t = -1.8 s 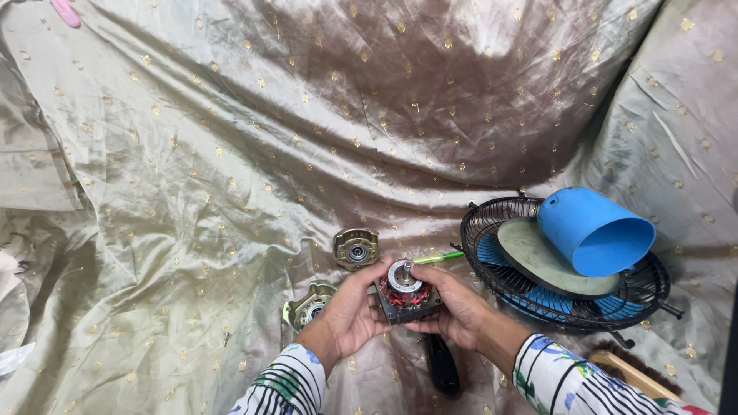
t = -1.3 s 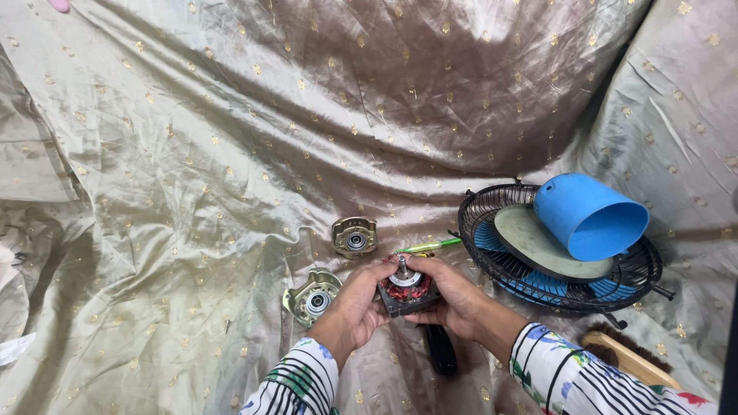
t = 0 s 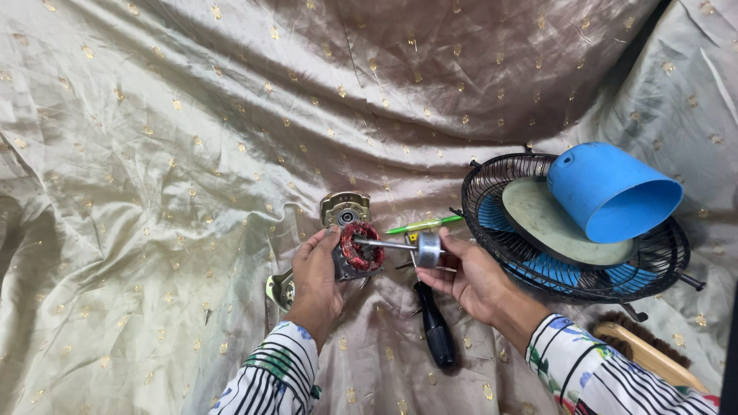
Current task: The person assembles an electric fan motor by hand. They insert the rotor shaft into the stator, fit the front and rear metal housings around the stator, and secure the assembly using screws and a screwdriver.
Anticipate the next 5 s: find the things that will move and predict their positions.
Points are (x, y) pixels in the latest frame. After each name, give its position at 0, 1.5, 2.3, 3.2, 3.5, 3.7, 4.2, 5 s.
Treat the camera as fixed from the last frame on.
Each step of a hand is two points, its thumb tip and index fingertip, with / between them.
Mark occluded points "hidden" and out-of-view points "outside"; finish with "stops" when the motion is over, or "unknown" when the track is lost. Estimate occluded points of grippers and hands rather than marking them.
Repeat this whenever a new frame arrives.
stator with red copper windings: (359, 250) (387, 267) (398, 272) (405, 264) (399, 261) (402, 253) (400, 251) (430, 247)
silver rotor with shaft: (427, 249) (442, 262) hidden hidden hidden hidden (494, 259) (494, 259)
left hand: (333, 226)/(332, 226) (394, 261)/(369, 255) (396, 273)/(373, 250) (378, 230)/(421, 256) (374, 224)/(413, 249) (378, 214)/(412, 236) (350, 242)/(378, 244) (403, 249)/(410, 237)
right hand: (446, 230)/(429, 248) (424, 272)/(436, 255) (392, 314)/(411, 225) (392, 302)/(412, 249) (383, 297)/(403, 235) (386, 296)/(404, 220) (396, 249)/(400, 245) (420, 240)/(444, 236)

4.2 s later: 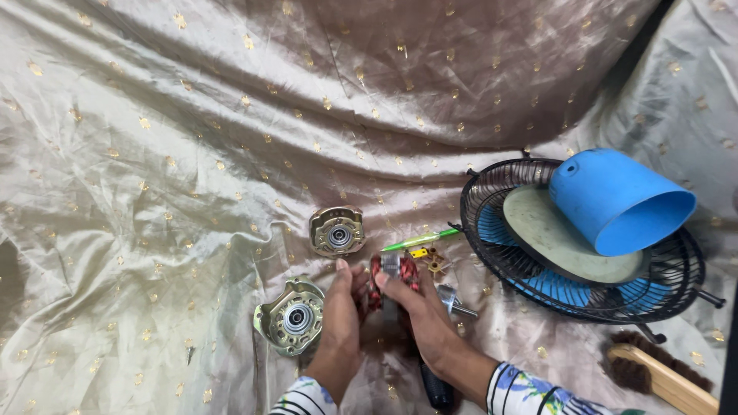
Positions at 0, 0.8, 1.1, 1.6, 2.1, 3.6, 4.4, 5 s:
stator with red copper windings: (392, 278) (425, 269) (426, 267) (446, 262) (431, 256) (417, 262) (428, 269) (391, 308)
dark brass motor housing: (338, 233) (338, 233) (338, 233) (338, 233) (338, 233) (339, 239) (371, 291) (369, 342)
left hand: (338, 266)/(369, 265) (395, 272)/(403, 257) (410, 301)/(383, 260) (412, 299)/(383, 259) (444, 305)/(416, 244) (364, 272)/(344, 256) (383, 321)/(375, 306) (399, 364)/(336, 305)
right hand: (387, 278)/(392, 268) (413, 265)/(439, 256) (413, 265)/(437, 252) (441, 249)/(451, 247) (427, 249)/(430, 245) (411, 250)/(425, 250) (416, 261)/(437, 251) (377, 349)/(402, 273)

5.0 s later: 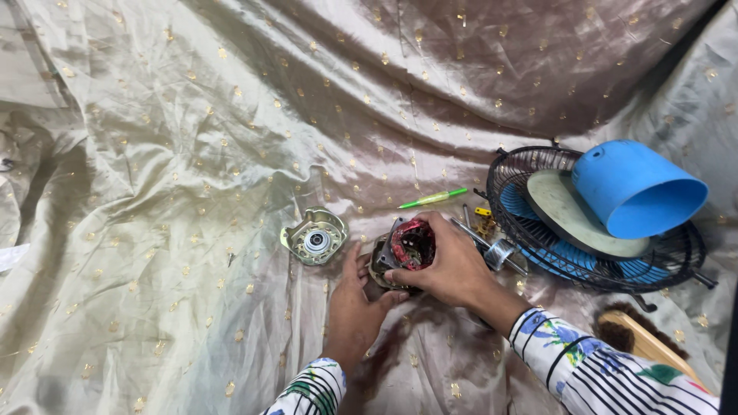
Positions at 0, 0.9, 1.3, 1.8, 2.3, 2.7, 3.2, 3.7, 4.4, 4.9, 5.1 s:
stator with red copper windings: (407, 247) (392, 250) (393, 249) (394, 249) (395, 250) (402, 249) (397, 242) (397, 247) (400, 274) stops
dark brass motor housing: (385, 270) (388, 290) (389, 290) (388, 290) (388, 292) (395, 285) stops
pale gold motor housing: (316, 237) (316, 237) (316, 237) (316, 237) (316, 237) (316, 237) (315, 235) (342, 193) (401, 219) (396, 245) (394, 243)
left hand: (406, 296)/(356, 240) (421, 296)/(365, 241) (419, 299)/(366, 237) (417, 299)/(368, 237) (412, 299)/(361, 241) (379, 288)/(341, 232) (341, 269)/(335, 246) (347, 210)/(332, 187) (393, 190)/(381, 199) (391, 218)/(371, 221) (374, 216)/(384, 226)
right hand: (390, 278)/(421, 219) (390, 286)/(395, 232) (387, 285)/(395, 229) (387, 289)/(395, 220) (383, 285)/(394, 212) (378, 272)/(391, 216) (383, 277)/(390, 218) (380, 277)/(388, 222) (405, 191)/(423, 195) (409, 230)/(423, 235) (407, 231)/(420, 235)

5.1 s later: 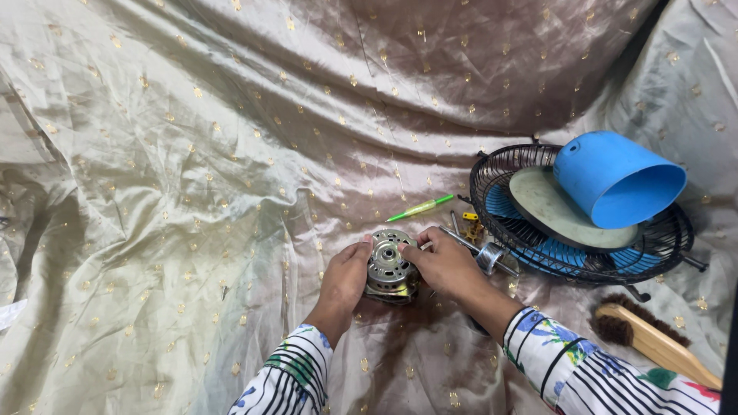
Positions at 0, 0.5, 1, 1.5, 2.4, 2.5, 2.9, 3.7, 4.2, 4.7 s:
stator with red copper windings: (391, 293) (391, 293) (398, 281) (392, 274) (392, 251) (387, 257) (349, 238) (382, 253) (416, 211) (399, 230)
dark brass motor housing: (391, 301) (391, 301) (390, 298) (389, 295) (367, 256) (361, 259) (336, 268) (359, 268) (336, 246) (356, 251)
pale gold motor housing: (389, 261) (393, 259) (401, 254) (402, 255) (421, 248) (414, 243) (417, 228) (413, 290) stops
left hand: (367, 237)/(379, 245) (370, 239)/(364, 252) (417, 301)/(386, 233) (412, 312)/(374, 238) (404, 266)/(380, 224) (392, 267)/(371, 228) (325, 231)/(349, 223) (361, 228)/(379, 244) (273, 219)/(356, 219) (322, 219)/(367, 228)
right hand: (400, 248)/(415, 251) (406, 244)/(415, 248) (418, 245)/(412, 226) (380, 292)/(406, 233) (417, 204)/(400, 248) (425, 196)/(397, 245) (454, 186)/(403, 220) (381, 247)/(381, 227) (446, 178)/(402, 203) (412, 207)/(391, 225)

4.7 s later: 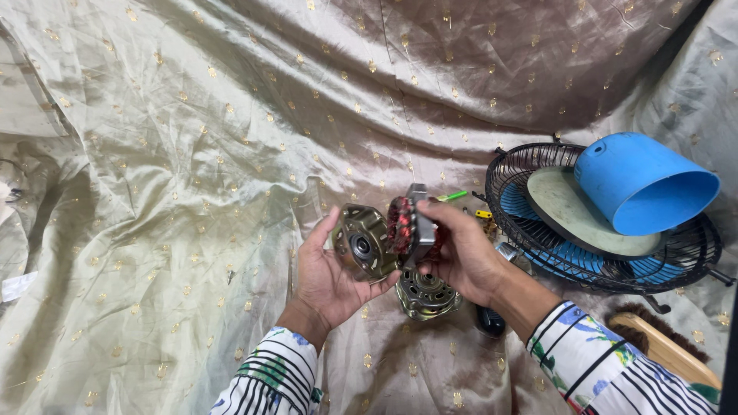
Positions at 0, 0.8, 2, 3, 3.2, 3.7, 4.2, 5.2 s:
stator with red copper windings: (413, 226) (395, 228) (427, 222) (417, 234) (401, 249) (366, 263) (365, 209) (368, 214)
dark brass motor housing: (363, 243) (369, 239) (403, 225) (392, 230) (378, 243) (372, 298) (372, 251) (367, 255)
pale gold motor housing: (428, 289) (428, 289) (428, 289) (428, 289) (428, 289) (428, 289) (440, 246) (467, 218)
left hand: (330, 209)/(376, 221) (357, 200)/(392, 210) (387, 181)/(402, 191) (407, 237)/(422, 237) (396, 246)/(410, 239) (342, 262)/(362, 252) (321, 214)/(358, 196) (335, 211)/(364, 194)
right hand: (425, 201)/(402, 219) (388, 226)/(400, 203) (427, 211)/(419, 200) (398, 268)/(427, 207) (393, 292)/(424, 209) (420, 328)/(420, 250) (451, 221)/(443, 199) (513, 155)/(436, 190)

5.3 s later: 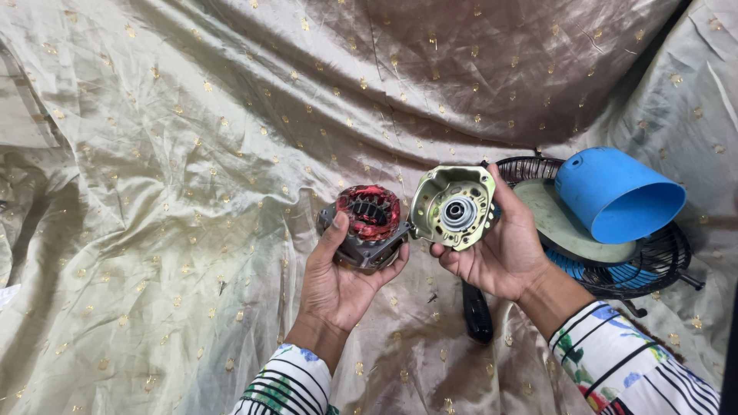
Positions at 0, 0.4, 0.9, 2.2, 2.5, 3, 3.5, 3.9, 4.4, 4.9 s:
stator with red copper windings: (367, 220) (384, 216) (388, 215) (396, 223) (400, 220) (405, 206) (378, 225) (367, 226) (380, 222) (376, 219)
dark brass motor housing: (364, 261) (354, 233) (357, 226) (373, 226) (375, 224) (380, 209) (358, 258) (356, 263) (364, 256) (360, 257)
pale gold motor housing: (453, 209) (435, 217) (420, 211) (418, 218) (419, 216) (424, 203) (414, 194) (426, 197) (438, 195) (457, 191)
left hand: (339, 218)/(360, 204) (373, 230)/(377, 192) (387, 235)/(359, 184) (403, 233)/(376, 193) (414, 233)/(374, 192) (426, 246)/(382, 172) (354, 233)/(372, 208) (337, 222)/(358, 211) (353, 214)/(373, 204) (335, 207)/(380, 201)
right hand: (495, 164)/(430, 198) (442, 166)/(414, 218) (419, 208)/(407, 190) (411, 211)/(404, 204) (415, 204)/(405, 197) (428, 215)/(418, 172) (401, 171)/(417, 175) (431, 233)/(422, 152) (468, 179)/(431, 145) (503, 158)/(445, 161)

